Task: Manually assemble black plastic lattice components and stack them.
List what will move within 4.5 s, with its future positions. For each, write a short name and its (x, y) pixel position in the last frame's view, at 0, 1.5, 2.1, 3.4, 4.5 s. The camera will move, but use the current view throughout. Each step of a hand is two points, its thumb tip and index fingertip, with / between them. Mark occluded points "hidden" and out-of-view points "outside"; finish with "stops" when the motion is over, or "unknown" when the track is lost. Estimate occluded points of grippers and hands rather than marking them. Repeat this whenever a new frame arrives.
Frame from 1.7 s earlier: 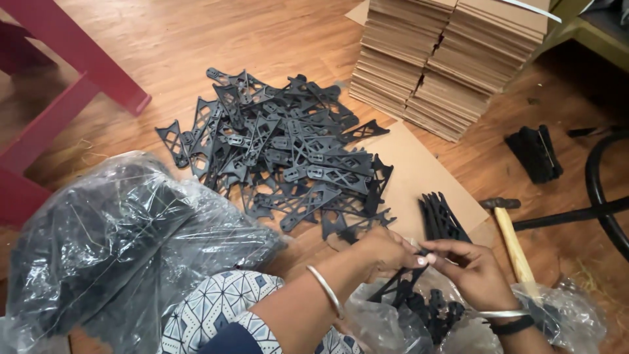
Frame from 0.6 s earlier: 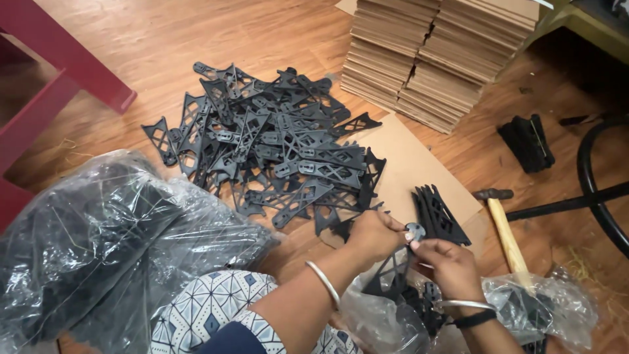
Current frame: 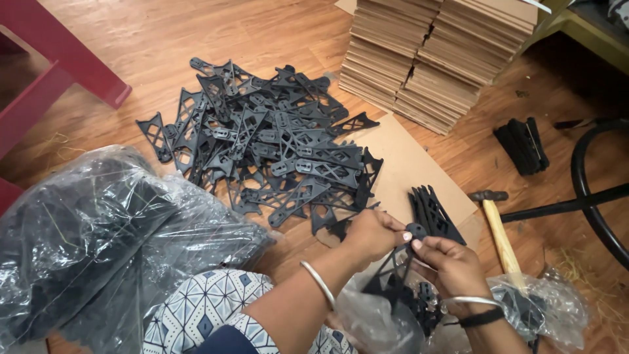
black plastic lattice piece: (392, 270) (381, 211) (398, 233) (377, 265) (384, 268)
small round black plastic cap: hidden hidden (438, 230) (413, 233) (428, 246)
left hand: (408, 236)/(404, 234) (382, 177)/(393, 179) (408, 250)/(410, 221) (420, 250)/(404, 237) (414, 243)/(411, 249)
right hand: (421, 246)/(417, 244) (418, 293)/(441, 281) (447, 231)/(448, 224) (422, 237)/(413, 225) (439, 251)/(431, 246)

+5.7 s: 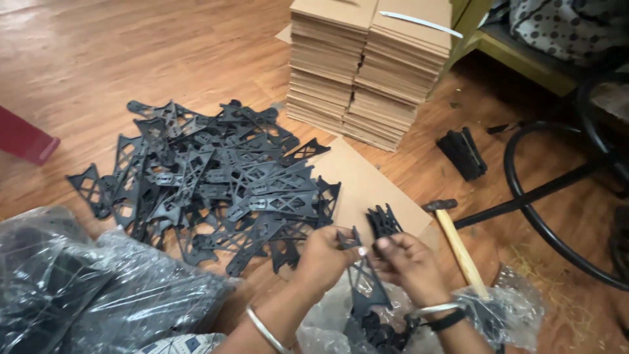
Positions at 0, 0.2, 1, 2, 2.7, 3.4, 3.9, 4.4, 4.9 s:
black plastic lattice piece: (362, 273) (358, 272) (358, 271) (353, 291) (351, 297) (353, 277) (357, 282) (358, 288) (354, 293)
small round black plastic cap: (383, 246) (381, 253) (392, 233) (374, 248) (376, 256) (366, 236) (360, 245) stops
left hand: (364, 249)/(358, 239) (356, 238)/(356, 234) (363, 259)/(364, 253) (368, 249)/(368, 258) (374, 261)/(366, 258) (361, 240)/(359, 241) (368, 250)/(355, 248) (360, 252)/(351, 253) (367, 251)/(359, 249)
right hand: (385, 241)/(380, 248) (366, 255)/(374, 254) (400, 240)/(401, 226) (383, 253)/(374, 239) (376, 243)/(379, 257) (376, 251)/(370, 250) (371, 261)/(367, 254) stops

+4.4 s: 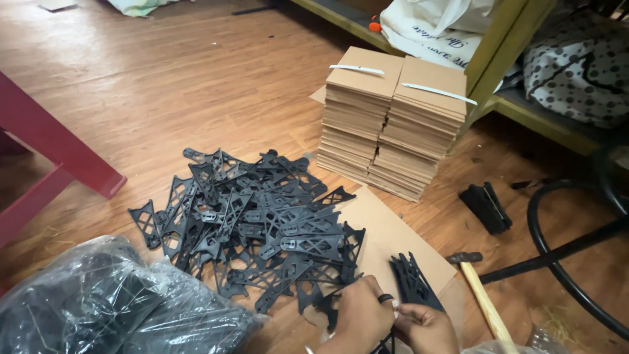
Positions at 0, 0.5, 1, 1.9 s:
black plastic lattice piece: (384, 339) (380, 343) outside (384, 337)
small round black plastic cap: (386, 299) (387, 296) (383, 325) (410, 301)
left hand: (387, 300)/(377, 300) (394, 300)/(386, 297) (389, 329)/(375, 318) (400, 316)/(400, 310)
right hand: (396, 314)/(393, 308) (400, 313)/(392, 309) (380, 336)/(375, 333) (421, 307)/(413, 297)

